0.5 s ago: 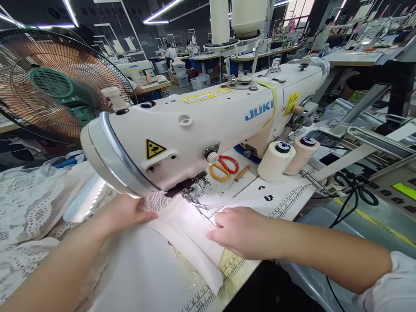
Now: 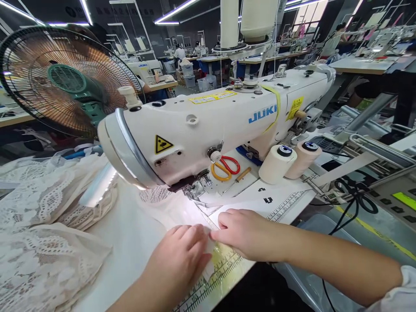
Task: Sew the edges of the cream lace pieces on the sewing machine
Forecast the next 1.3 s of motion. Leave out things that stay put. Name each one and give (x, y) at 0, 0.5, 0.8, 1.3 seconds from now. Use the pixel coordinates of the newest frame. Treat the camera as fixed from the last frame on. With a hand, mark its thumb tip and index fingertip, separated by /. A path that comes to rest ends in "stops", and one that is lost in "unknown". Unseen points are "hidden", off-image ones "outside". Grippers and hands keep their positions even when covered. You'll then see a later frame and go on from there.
cream lace piece with fabric band: (173, 211) (166, 205) (162, 201) (154, 197)
left hand: (202, 249)/(205, 246) (196, 243)/(202, 235) (187, 232)/(195, 225) (175, 219)/(188, 211)
right hand: (231, 239)/(223, 242) (219, 229)/(206, 228) (216, 224)/(200, 219) (216, 225)/(194, 207)

